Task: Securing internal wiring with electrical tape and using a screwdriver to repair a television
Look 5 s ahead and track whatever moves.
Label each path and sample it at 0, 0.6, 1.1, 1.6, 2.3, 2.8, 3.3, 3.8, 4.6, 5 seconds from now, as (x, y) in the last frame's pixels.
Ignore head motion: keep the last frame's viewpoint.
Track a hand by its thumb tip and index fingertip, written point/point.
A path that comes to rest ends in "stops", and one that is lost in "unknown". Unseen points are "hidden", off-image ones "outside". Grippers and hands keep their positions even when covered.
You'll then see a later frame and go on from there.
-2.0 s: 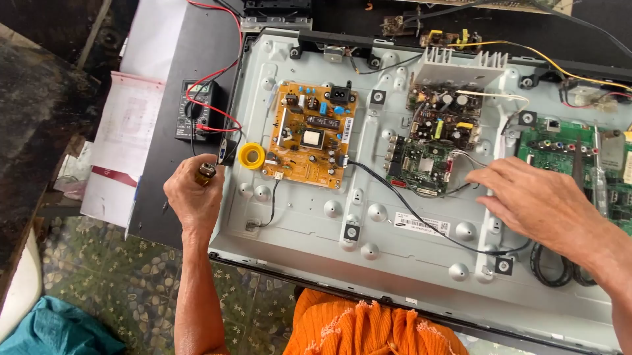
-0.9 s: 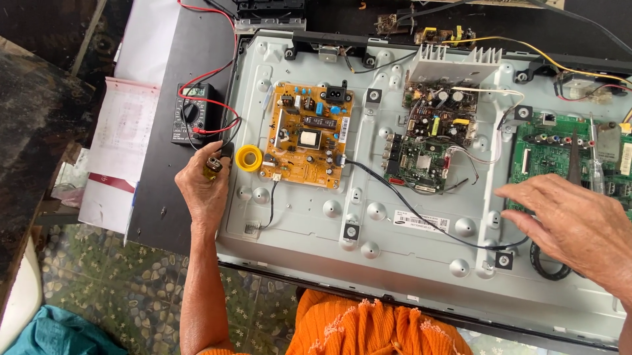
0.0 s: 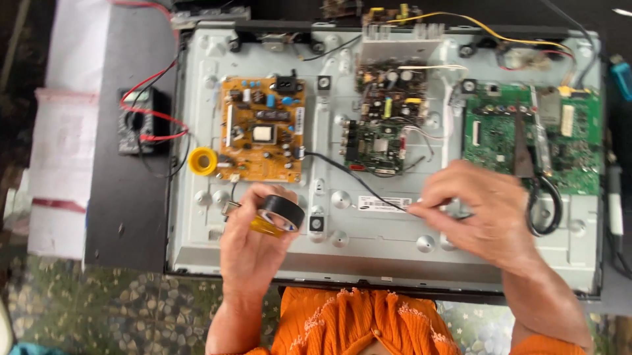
black electrical tape roll: (281, 213) (344, 208) (379, 188) (383, 186) (386, 185) (382, 191) (378, 201) (375, 200) (381, 205) (382, 213)
yellow lighter: (255, 221) (324, 217) (352, 219) (352, 219) (340, 210) (344, 211) (350, 218) (355, 226) (362, 239) (356, 238)
left hand: (252, 205)/(269, 199) (323, 190)/(346, 199) (347, 185)/(373, 189) (364, 199)/(377, 193) (370, 200)/(371, 193) (383, 207)/(377, 203) (391, 216)/(379, 217) (388, 217)/(380, 218) (391, 222)/(384, 227) (388, 226)/(377, 231)
right hand: (413, 205)/(426, 207) (349, 242)/(355, 199) (380, 195)/(390, 166) (409, 183)/(396, 169) (379, 205)/(388, 197) (405, 200)/(410, 188) (391, 198)/(393, 200) (392, 198)/(403, 209) (402, 199)/(406, 212) (402, 202)/(404, 211)

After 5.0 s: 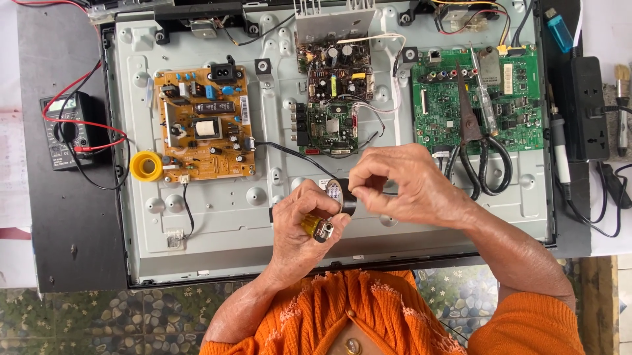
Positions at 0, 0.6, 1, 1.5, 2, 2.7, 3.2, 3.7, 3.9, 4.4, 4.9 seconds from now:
black electrical tape roll: (340, 197) (340, 194) (348, 206) (346, 203) (344, 206) (346, 208) (348, 211) (352, 226) (338, 210) (343, 213) (355, 217)
yellow lighter: (316, 227) (321, 226) (327, 238) (329, 235) (330, 238) (333, 242) (336, 245) (336, 256) (313, 241) (310, 239) (317, 247)
left hand: (347, 210)/(337, 216) (352, 208)/(342, 212) (354, 230)/(345, 225) (355, 227)/(345, 223) (349, 229)/(342, 225) (351, 230)/(344, 227) (352, 235)/(347, 230) (356, 250)/(350, 247) (345, 234)/(332, 235) (349, 240)/(343, 232) (359, 246)/(356, 239)
right hand: (357, 183)/(360, 193) (354, 188)/(359, 190) (381, 188)/(380, 184) (365, 200)/(367, 200) (357, 190)/(359, 188) (359, 175)/(361, 175) (351, 180)/(356, 179) (375, 139)/(377, 153) (389, 199)/(396, 189) (338, 254)/(347, 245) (330, 252)/(336, 228)

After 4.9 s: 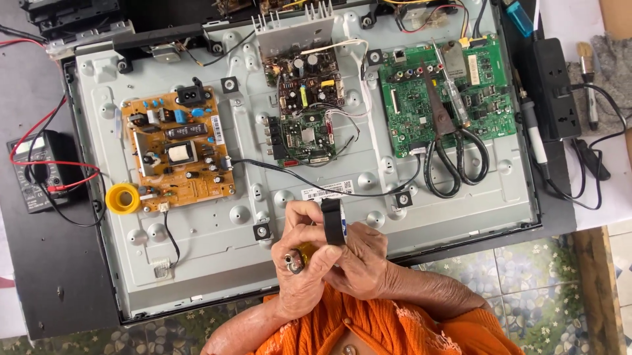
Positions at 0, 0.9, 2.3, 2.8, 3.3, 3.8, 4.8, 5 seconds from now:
black electrical tape roll: (334, 222) (292, 206) (338, 229) (342, 237) (339, 240) (333, 241) (304, 206) (300, 195)
yellow lighter: (301, 256) (338, 210) (336, 215) stops
left hand: (340, 251)/(337, 244) (284, 229)/(289, 220) (313, 236)/(320, 218) (314, 232)/(317, 230) (293, 220)/(311, 215) (299, 231)/(307, 233) (286, 208)/(292, 211) (278, 195)/(288, 196)
right hand: (317, 258)/(318, 235) (336, 223)/(347, 196) (349, 234)/(346, 216) (350, 233)/(345, 222) (347, 223)/(332, 223) (343, 225)/(330, 220) (424, 181)/(433, 164) (450, 175)/(476, 145)

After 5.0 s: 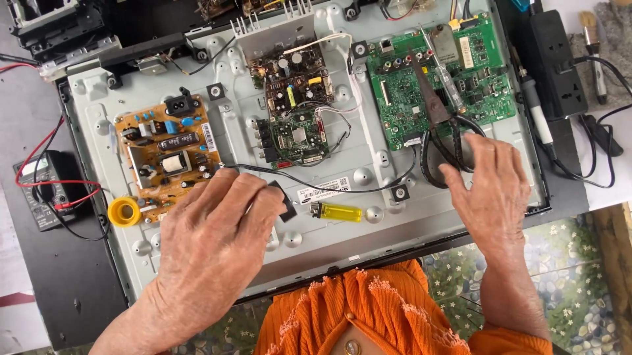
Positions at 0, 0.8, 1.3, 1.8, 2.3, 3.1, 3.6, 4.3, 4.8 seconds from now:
black electrical tape roll: (283, 202) (264, 182) (252, 180) (254, 180) (256, 178) (253, 183) (226, 211) (206, 224) (203, 234)
black-handled scissors: (439, 117) (447, 154) (348, 155) (317, 155) (309, 159) (306, 164) (274, 191) (243, 207) (243, 212)
left hand: (262, 204)/(269, 205) (248, 161)/(239, 170) (226, 153)/(227, 158) (224, 159)/(235, 159) (227, 163)/(231, 163) (234, 168)/(228, 172) (206, 200)/(204, 205) (183, 218)/(181, 227) (174, 216)/(175, 223)
right hand: (445, 167)/(468, 135) (458, 184)/(474, 133) (392, 195)/(363, 116) (356, 190)/(323, 119) (347, 190)/(315, 123) (345, 187)/(313, 131) (312, 203)/(280, 157) (285, 216)/(234, 169) (282, 224)/(237, 171)

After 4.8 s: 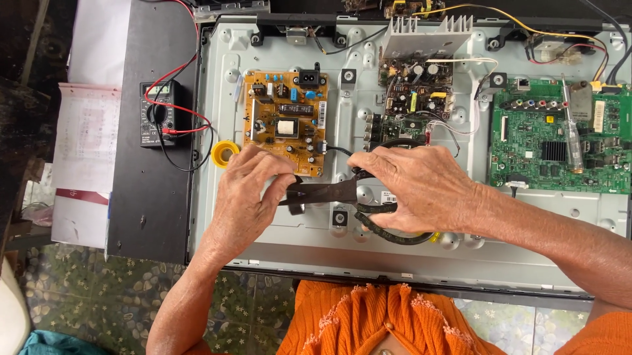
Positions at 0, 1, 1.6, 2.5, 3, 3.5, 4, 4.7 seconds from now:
black electrical tape roll: (295, 198) (279, 193) stops
black-handled scissors: (347, 191) (465, 188) (563, 195) outside outside outside outside outside
short strip of black tape: hidden (314, 224) (318, 217) (310, 218) (310, 219) (326, 219) (322, 217) (348, 223)
left hand: (293, 172)/(292, 179) (310, 226)/(308, 226) (314, 221)/(314, 217) (300, 218)/(301, 219) (299, 219)/(300, 219) (319, 224)/(316, 220) (317, 223)/(315, 218) (340, 227)/(341, 220)
right hand: (370, 217)/(350, 153) (471, 230)/(483, 159) (531, 238)/(579, 173) outside outside outside outside (379, 235)/(372, 213)

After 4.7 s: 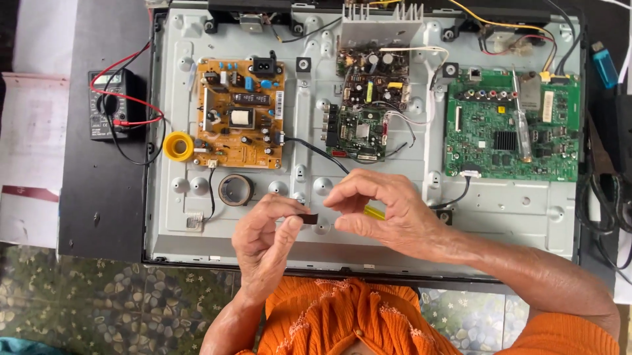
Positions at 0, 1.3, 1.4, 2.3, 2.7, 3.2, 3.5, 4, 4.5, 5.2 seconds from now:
short strip of black tape: (307, 219) (342, 213) (342, 210) (362, 191) (363, 192) (373, 189) (378, 182) (379, 178) (382, 174) (381, 171)
thin black and grey wire: (402, 147) (402, 147) (402, 147) hidden hidden (398, 147) (387, 150) (388, 147) stops
left hand: (299, 223)/(300, 216) (327, 214)/(336, 205) (329, 207)/(335, 205) (362, 190)/(362, 190) (363, 185)/(362, 193) (365, 182)/(366, 190) (372, 174)/(374, 182) (371, 172)/(371, 177) (373, 166)/(371, 175) (375, 165)/(374, 171)
right hand: (337, 229)/(330, 207) (353, 210)/(356, 212) (353, 208)/(356, 210) (372, 191)/(386, 193) (373, 187)/(394, 192) (430, 135)/(427, 137) (407, 141)/(405, 144) (407, 138)/(414, 133) (405, 136)/(402, 139) (406, 144)/(402, 140)

